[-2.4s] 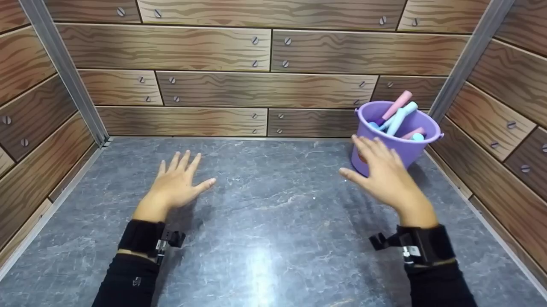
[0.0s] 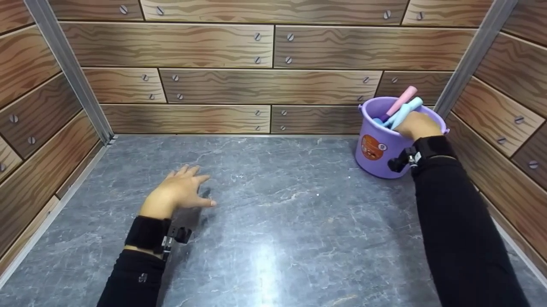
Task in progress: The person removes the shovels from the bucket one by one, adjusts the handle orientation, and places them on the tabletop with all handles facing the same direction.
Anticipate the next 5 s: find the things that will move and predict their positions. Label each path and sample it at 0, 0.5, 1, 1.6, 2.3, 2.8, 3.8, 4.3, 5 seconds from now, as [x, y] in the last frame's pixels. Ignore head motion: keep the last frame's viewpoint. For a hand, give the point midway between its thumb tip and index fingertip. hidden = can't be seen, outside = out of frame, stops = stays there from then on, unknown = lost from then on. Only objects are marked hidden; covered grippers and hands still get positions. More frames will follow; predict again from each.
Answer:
light blue toy shovel: [400, 118] [400, 118] [402, 115] [404, 111] [375, 97] [318, 125] [283, 149] [274, 156] [260, 160]

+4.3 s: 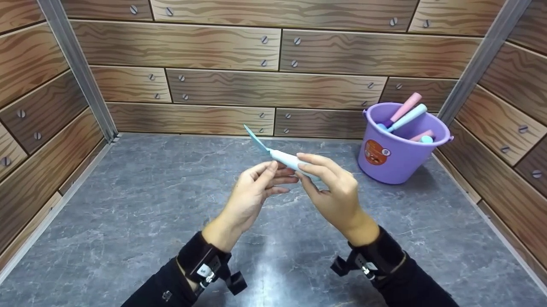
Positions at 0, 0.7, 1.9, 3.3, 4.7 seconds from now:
light blue toy shovel: [280, 157] [267, 161] [263, 159] [191, 162] [176, 178]
left hand: [291, 169] [280, 165] [284, 167] [205, 173] [179, 190]
right hand: [306, 172] [297, 176] [282, 190] [308, 170] [307, 177]

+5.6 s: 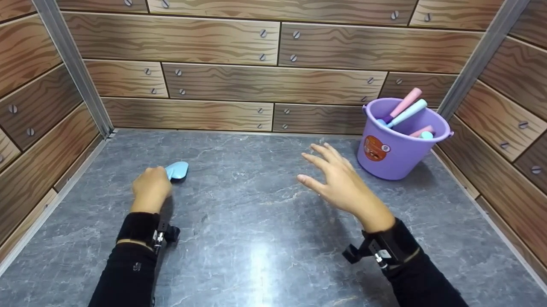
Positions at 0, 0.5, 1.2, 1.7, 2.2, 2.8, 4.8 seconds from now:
light blue toy shovel: [172, 174] [178, 170] [163, 182] stops
left hand: [176, 186] [187, 175] [224, 155] [231, 160] [231, 159] [239, 172] [245, 196]
right hand: [307, 169] [316, 165] [342, 160] [366, 145] [413, 117] [398, 125] unknown

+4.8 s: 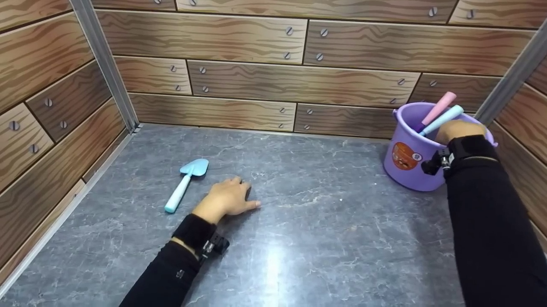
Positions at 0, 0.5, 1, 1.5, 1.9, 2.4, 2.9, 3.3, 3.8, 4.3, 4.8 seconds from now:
green shovel with yellow handle: hidden hidden [475, 101] [445, 92] [387, 120] [341, 137] [310, 151] [301, 160] [288, 165] [275, 156] [260, 144]
left hand: [264, 197] [265, 196] [264, 195] [263, 198] [264, 198] [279, 190] [313, 173] [320, 175] [318, 179] [304, 169] [288, 156]

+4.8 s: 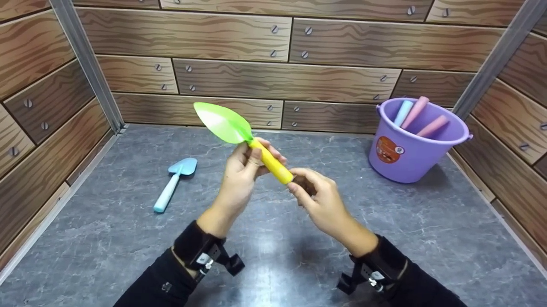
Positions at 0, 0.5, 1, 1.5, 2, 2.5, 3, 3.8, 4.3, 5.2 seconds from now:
green shovel with yellow handle: [248, 140] [228, 124] [227, 141] [213, 168] [208, 181] stops
left hand: [276, 151] [255, 141] [245, 159] [224, 183] [214, 191] [215, 192] [216, 192] [217, 190] [218, 191] [220, 194]
right hand: [294, 182] [309, 172] [340, 154] [340, 154] [337, 159] [337, 160] [339, 158] [342, 164] [341, 166] [349, 161]

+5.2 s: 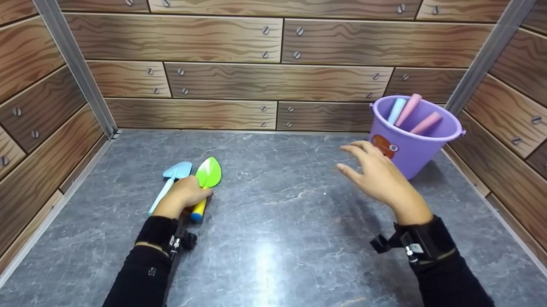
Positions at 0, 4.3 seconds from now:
right hand: [344, 160] [443, 120]

